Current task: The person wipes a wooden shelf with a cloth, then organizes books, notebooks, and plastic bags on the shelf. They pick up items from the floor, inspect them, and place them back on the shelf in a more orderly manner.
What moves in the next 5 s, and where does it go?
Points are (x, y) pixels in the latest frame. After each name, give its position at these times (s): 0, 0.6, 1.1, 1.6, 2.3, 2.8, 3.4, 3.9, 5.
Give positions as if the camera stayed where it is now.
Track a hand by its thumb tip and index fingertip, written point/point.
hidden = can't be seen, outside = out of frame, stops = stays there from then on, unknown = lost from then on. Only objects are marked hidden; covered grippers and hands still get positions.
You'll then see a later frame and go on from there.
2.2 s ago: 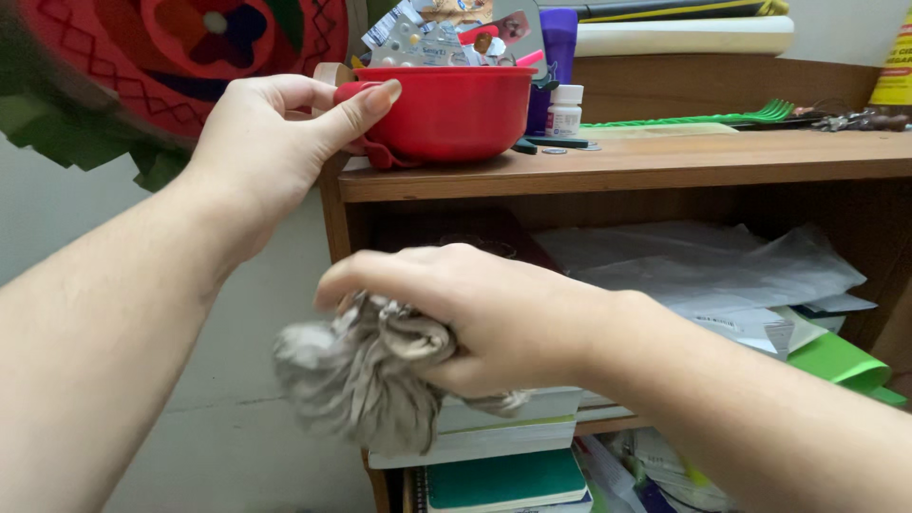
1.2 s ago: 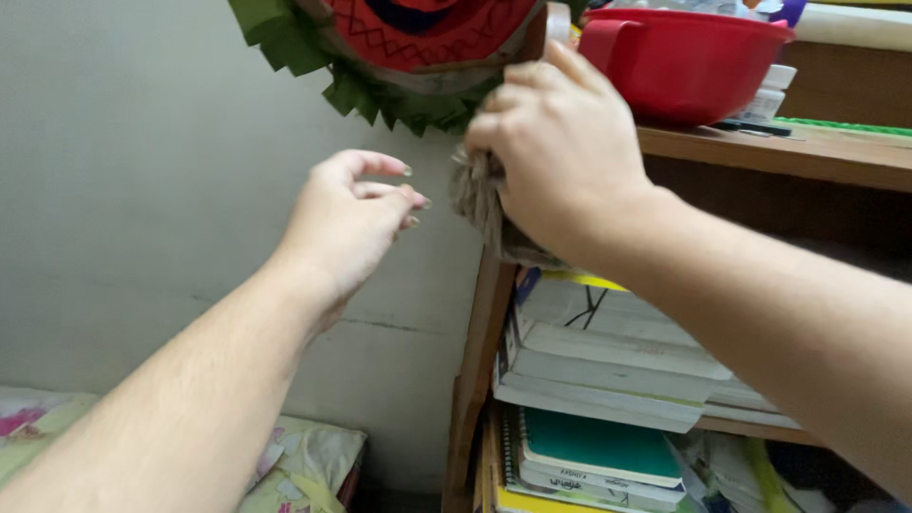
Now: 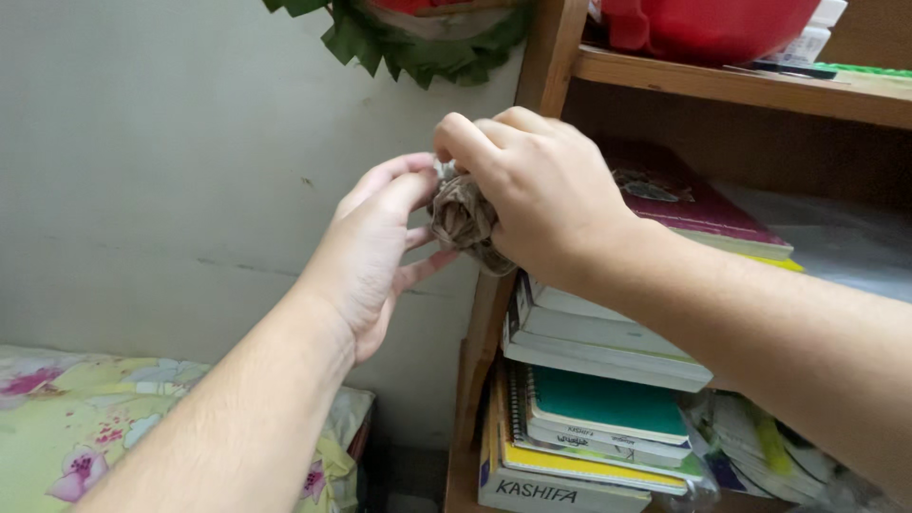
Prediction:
crumpled grey-beige cloth: (467, 217) (450, 195) (468, 156) (499, 125) (480, 270) (504, 156) (506, 157) (475, 319) (474, 258)
left hand: (429, 161)/(439, 160) (479, 180)/(453, 147) (448, 135)/(482, 120) (497, 106)/(497, 76) (478, 263)/(476, 256) (508, 139)/(510, 123) (502, 150)/(503, 132) (472, 306)/(469, 301) (482, 258)/(480, 244)
right hand: (475, 201)/(445, 156) (485, 199)/(454, 145) (482, 204)/(467, 127) (474, 220)/(472, 117) (489, 258)/(476, 175) (509, 254)/(488, 196) (523, 246)/(499, 188) (517, 251)/(496, 198) (517, 256)/(501, 199)

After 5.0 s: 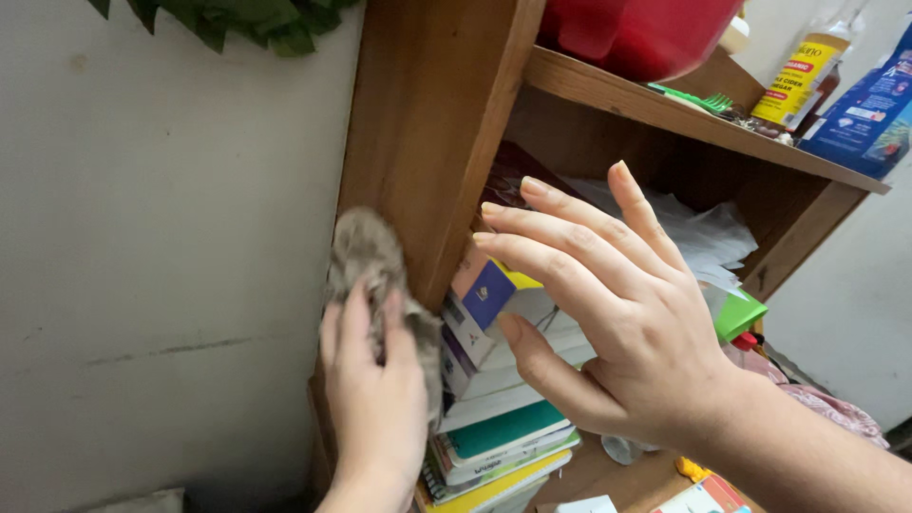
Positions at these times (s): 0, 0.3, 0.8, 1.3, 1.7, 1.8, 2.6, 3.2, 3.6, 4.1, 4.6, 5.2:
crumpled grey-beige cloth: (375, 299) (378, 382) (347, 503) outside outside outside outside outside (876, 449) (844, 476) (811, 467) outside
left hand: (395, 300)/(372, 274) (373, 368)/(344, 348) (336, 476)/(316, 465) outside/(382, 495) outside outside outside (825, 502)/(804, 460) (879, 474)/(824, 416) (805, 473)/(771, 451) (764, 457)/(739, 448) (733, 441)/(704, 435)
right hand: (514, 322)/(488, 245) (565, 350)/(541, 272) (632, 467)/(597, 385) outside outside outside outside (884, 481)/(825, 491) (852, 438)/(819, 433) (843, 479)/(849, 465) (799, 483)/(801, 444) (804, 423)/(800, 401)

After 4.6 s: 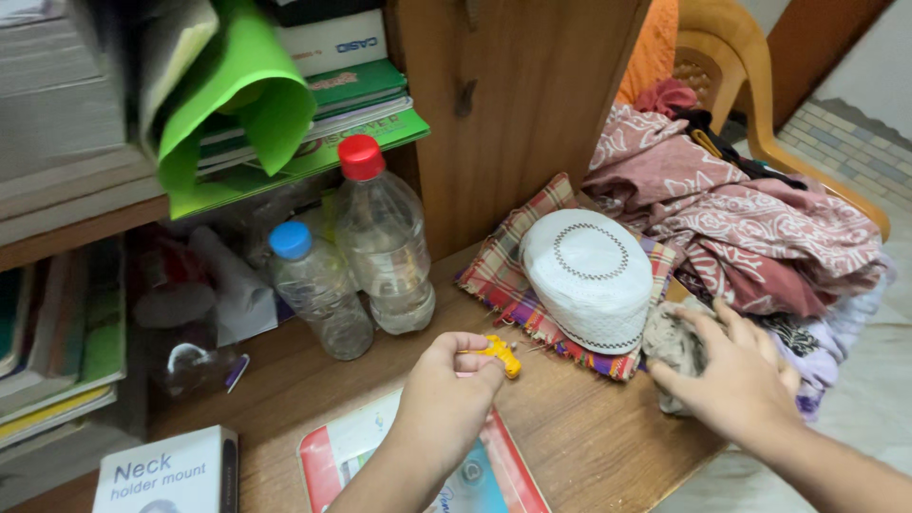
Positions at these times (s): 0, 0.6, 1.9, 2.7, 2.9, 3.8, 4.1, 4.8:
crumpled grey-beige cloth: (678, 349) (666, 399) hidden hidden hidden hidden hidden hidden
left hand: (500, 362)/(488, 347) (303, 372)/(302, 358) outside outside outside outside outside unknown
right hand: (656, 372)/(686, 311) (464, 321)/(479, 274) outside outside outside outside outside outside

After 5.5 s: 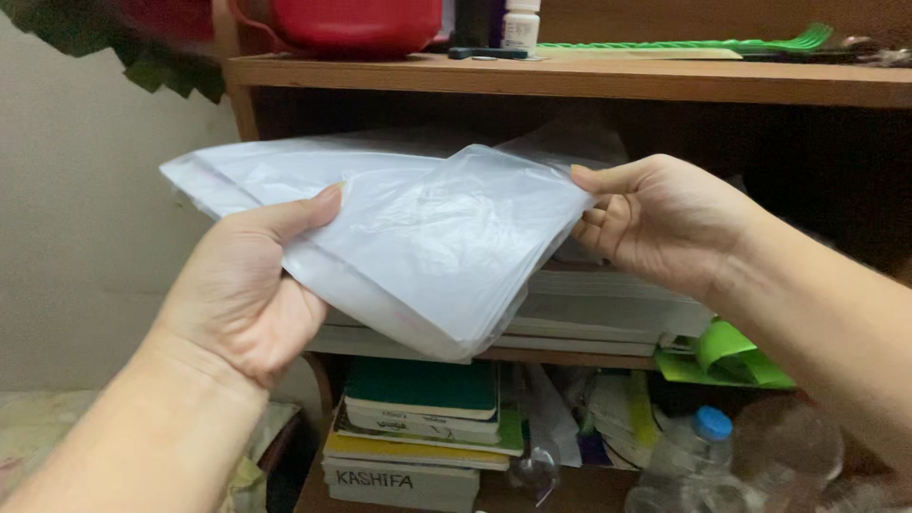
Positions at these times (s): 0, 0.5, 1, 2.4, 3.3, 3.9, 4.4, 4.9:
clear plastic bag of white papers: (406, 228) (370, 212) (379, 210) (381, 186) (386, 171) (383, 182) (390, 176) (399, 177)
left hand: (331, 190)/(351, 175) (315, 192)/(337, 189) (227, 198)/(248, 201) (244, 187)/(255, 194) (244, 174)/(246, 180) (236, 177)/(242, 176) (268, 154)/(244, 140) (340, 223)/(337, 175)
right hand: (574, 168)/(561, 173) (492, 186)/(492, 187) (495, 175)/(497, 164) (452, 252)/(506, 149) (534, 159)/(494, 177) (511, 176)/(501, 181) (504, 166)/(502, 172) (515, 178)/(516, 196)

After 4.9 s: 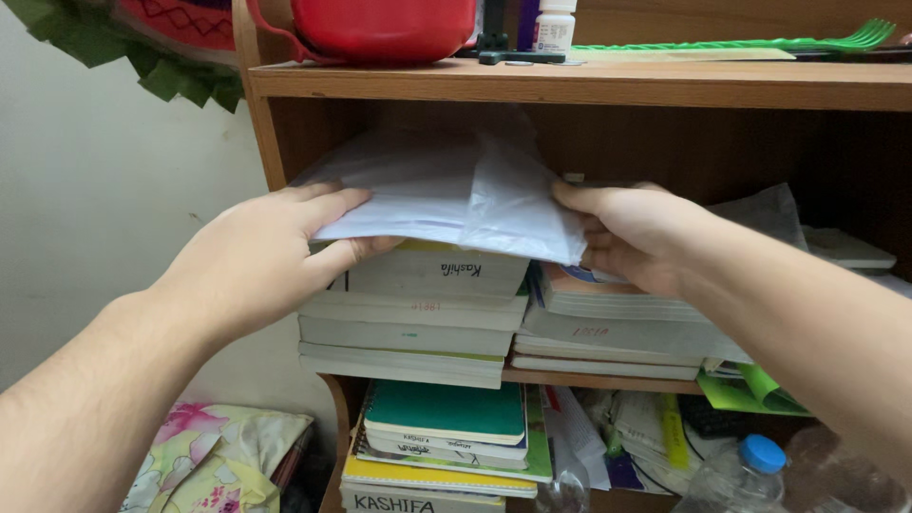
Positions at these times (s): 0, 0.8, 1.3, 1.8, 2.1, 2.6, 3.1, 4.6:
clear plastic bag of white papers: (435, 192) (429, 180) (423, 187) (440, 177) (443, 178) (435, 190) (436, 178) (416, 184)
left hand: (369, 243)/(364, 188) (357, 218)/(360, 215) (361, 210)/(367, 209) (330, 206)/(365, 194) (333, 210)/(360, 198) (335, 214)/(368, 201) (341, 207)/(370, 191) (473, 249)/(460, 176)
right hand: (556, 191)/(554, 209) (556, 182)/(570, 203) (537, 223)/(546, 242) (638, 224)/(648, 223) (595, 171)/(604, 162) (594, 238)/(595, 220) (499, 247)/(518, 241) (524, 150)/(521, 157)

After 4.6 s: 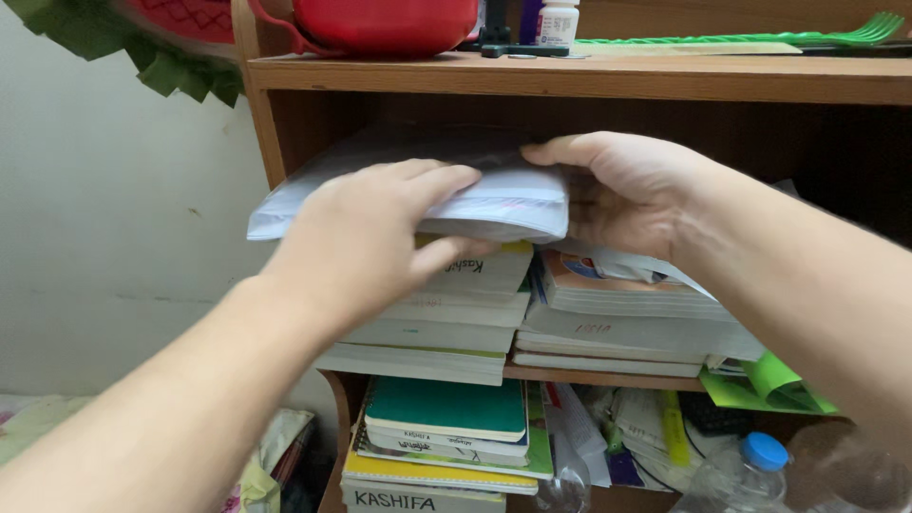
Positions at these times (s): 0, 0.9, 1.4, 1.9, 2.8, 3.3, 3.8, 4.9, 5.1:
clear plastic bag of white papers: (420, 182) (416, 196) (412, 194) (415, 205) (415, 205) (415, 205) (415, 205) hidden hidden
white SHEIN plastic bag: (634, 268) (634, 268) (628, 230) (641, 236) (632, 219) (627, 226) (621, 225) (563, 197) (563, 197)
left hand: (480, 248)/(467, 174) (441, 247)/(491, 191) (493, 262)/(479, 210) (587, 361)/(558, 259) (687, 333)/(690, 245) (628, 276)/(640, 271) (579, 299)/(562, 295) outside outside
right hand: (530, 148)/(527, 155) (522, 159)/(498, 161) (629, 263)/(671, 239) (698, 255)/(747, 237) (680, 229)/(707, 262) (708, 286)/(712, 226) (745, 283)/(712, 248) outside outside

